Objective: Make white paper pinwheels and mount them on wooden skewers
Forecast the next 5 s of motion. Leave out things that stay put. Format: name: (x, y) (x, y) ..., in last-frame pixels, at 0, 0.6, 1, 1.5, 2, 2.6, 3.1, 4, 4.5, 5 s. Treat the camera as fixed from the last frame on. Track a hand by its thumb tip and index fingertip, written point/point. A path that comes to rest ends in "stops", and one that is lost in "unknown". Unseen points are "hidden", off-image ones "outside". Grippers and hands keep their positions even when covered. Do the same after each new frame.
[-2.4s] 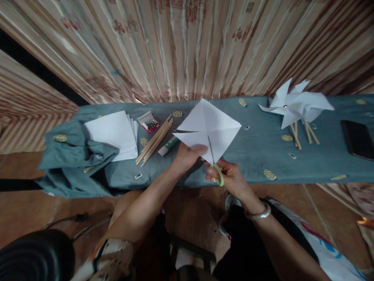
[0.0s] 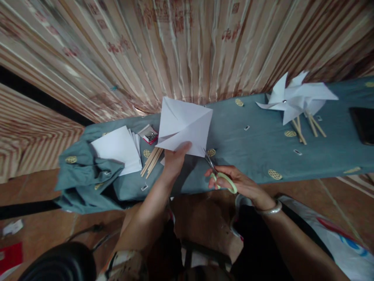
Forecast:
white paper square with diagonal slits: (185, 127) (190, 131) (191, 131) (190, 131) (189, 131) (193, 134) (192, 133) (198, 138) stops
left hand: (192, 143)/(185, 137) (195, 146)/(187, 136) (196, 146)/(187, 135) (196, 146)/(189, 136) (195, 146)/(188, 137) (198, 149)/(191, 140) (198, 149)/(191, 140) (202, 153)/(197, 150) stops
right hand: (213, 182)/(206, 178) (211, 181)/(206, 178) (212, 181)/(206, 178) (210, 183)/(207, 179) (208, 184)/(207, 180) (209, 181)/(206, 178) (207, 180)/(206, 178) (207, 182)/(206, 177) (207, 181)/(214, 180) (208, 179)/(218, 180)

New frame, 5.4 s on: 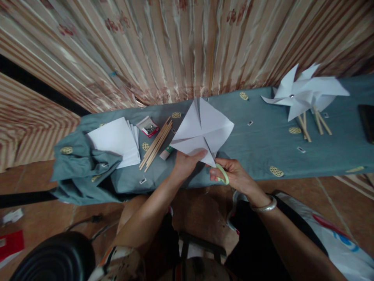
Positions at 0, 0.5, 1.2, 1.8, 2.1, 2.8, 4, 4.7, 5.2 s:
white paper square with diagonal slits: (202, 133) (203, 135) (206, 139) (223, 149) (229, 136) (194, 125) (199, 127) stops
scissors with light green handles: (216, 164) (217, 164) (267, 144) (263, 142) (269, 136) (232, 162) (224, 169) stops
left hand: (206, 151)/(200, 147) (206, 151)/(201, 146) (206, 156)/(201, 142) (210, 153)/(214, 153) (219, 155)/(217, 155) (204, 139)/(194, 128) (206, 141)/(196, 126) (204, 141)/(197, 131) (206, 141)/(197, 132)
right hand: (207, 174)/(216, 176) (206, 174)/(213, 175) (249, 152)/(249, 145) (243, 150)/(249, 142) (246, 141)/(254, 137) (229, 163)/(220, 165) (218, 176)/(215, 177) stops

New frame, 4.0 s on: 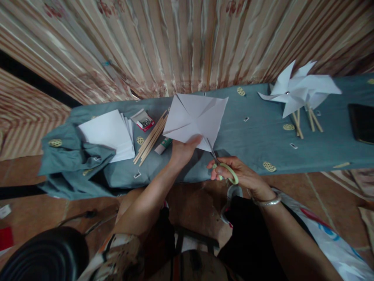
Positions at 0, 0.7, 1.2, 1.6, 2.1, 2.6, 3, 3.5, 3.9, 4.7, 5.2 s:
white paper square with diagonal slits: (195, 121) (193, 120) (194, 121) (195, 121) (198, 123) (198, 124) (203, 127) (205, 129) stops
left hand: (202, 136)/(192, 121) (200, 136)/(193, 125) (201, 136)/(193, 126) (202, 138)/(195, 128) (202, 139)/(197, 130) (203, 140)/(196, 130) (207, 143)/(200, 136) (207, 145)/(202, 140) stops

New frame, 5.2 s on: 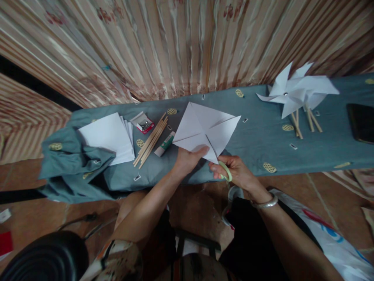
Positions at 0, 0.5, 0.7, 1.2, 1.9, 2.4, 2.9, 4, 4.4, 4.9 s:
white paper square with diagonal slits: (205, 131) (205, 133) (199, 130) (202, 146) (201, 148) stops
scissors with light green handles: (219, 162) (221, 165) (228, 173) (253, 153) (252, 146) stops
green and white glue stick: (165, 144) (165, 144) (165, 144) (165, 144) (165, 144) (165, 144) (165, 144) (218, 137) stops
white glue stick cap: (159, 152) (159, 152) (159, 152) (159, 152) (159, 152) (159, 152) hidden (167, 144) (172, 142) (172, 141)
left hand: (206, 148)/(203, 144) (206, 148)/(202, 143) (203, 145)/(196, 134) (207, 159)/(201, 151) (191, 168)/(194, 154) (198, 176)/(201, 160) (166, 152)/(165, 138) (172, 147)/(174, 138) (173, 145)/(178, 136) (182, 143)/(188, 136)
right hand: (210, 169)/(215, 173) (213, 172)/(217, 177) (221, 184)/(221, 182) (246, 161)/(257, 153) (252, 151)/(259, 147) (203, 145)/(213, 129) (203, 141)/(208, 127) (219, 131)/(219, 138) (221, 130)/(218, 139) (216, 137)/(214, 136)

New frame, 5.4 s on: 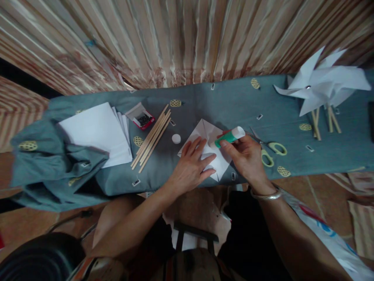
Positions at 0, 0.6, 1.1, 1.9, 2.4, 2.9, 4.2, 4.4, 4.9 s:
green and white glue stick: (229, 137) (222, 140) (220, 139) (218, 142) (219, 144) (221, 144) (221, 140) (219, 140) (246, 132)
right hand: (220, 142)/(221, 139) (211, 147)/(215, 142) (210, 146)/(214, 142) (208, 149)/(212, 145) (210, 151)/(212, 147) (212, 152)/(214, 146) (212, 148)/(214, 144) (210, 148)/(212, 144) (242, 133)/(237, 135)

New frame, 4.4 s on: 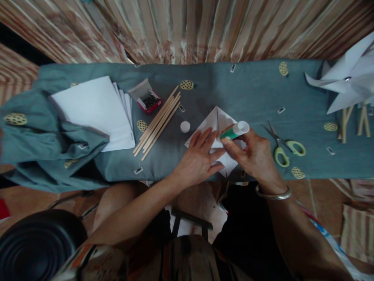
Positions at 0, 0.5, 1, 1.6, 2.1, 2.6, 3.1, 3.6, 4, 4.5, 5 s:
green and white glue stick: (234, 132) (271, 125) (260, 135) (247, 141) (238, 144) (232, 146) (220, 148) (187, 129) stops
white glue stick cap: (185, 126) (185, 126) (193, 132) (206, 141) (205, 141) (206, 146) (197, 146) (172, 132) stops
left hand: (222, 166)/(225, 151) (221, 167)/(225, 152) (192, 136)/(196, 120) (208, 148)/(204, 136) (209, 150)/(204, 136) (211, 153)/(206, 140) (206, 155)/(203, 142) (180, 134)/(180, 128) (200, 160)/(205, 144) (216, 170)/(217, 161) (218, 164)/(219, 163)
right hand: (223, 139)/(225, 135) (264, 126)/(257, 127) (261, 130)/(251, 137) (247, 140)/(243, 137) (237, 143)/(236, 137) (230, 147)/(230, 138) (219, 150)/(219, 144) (232, 141)/(234, 130) (242, 168)/(230, 153) (236, 173)/(226, 157) (228, 161)/(226, 161)

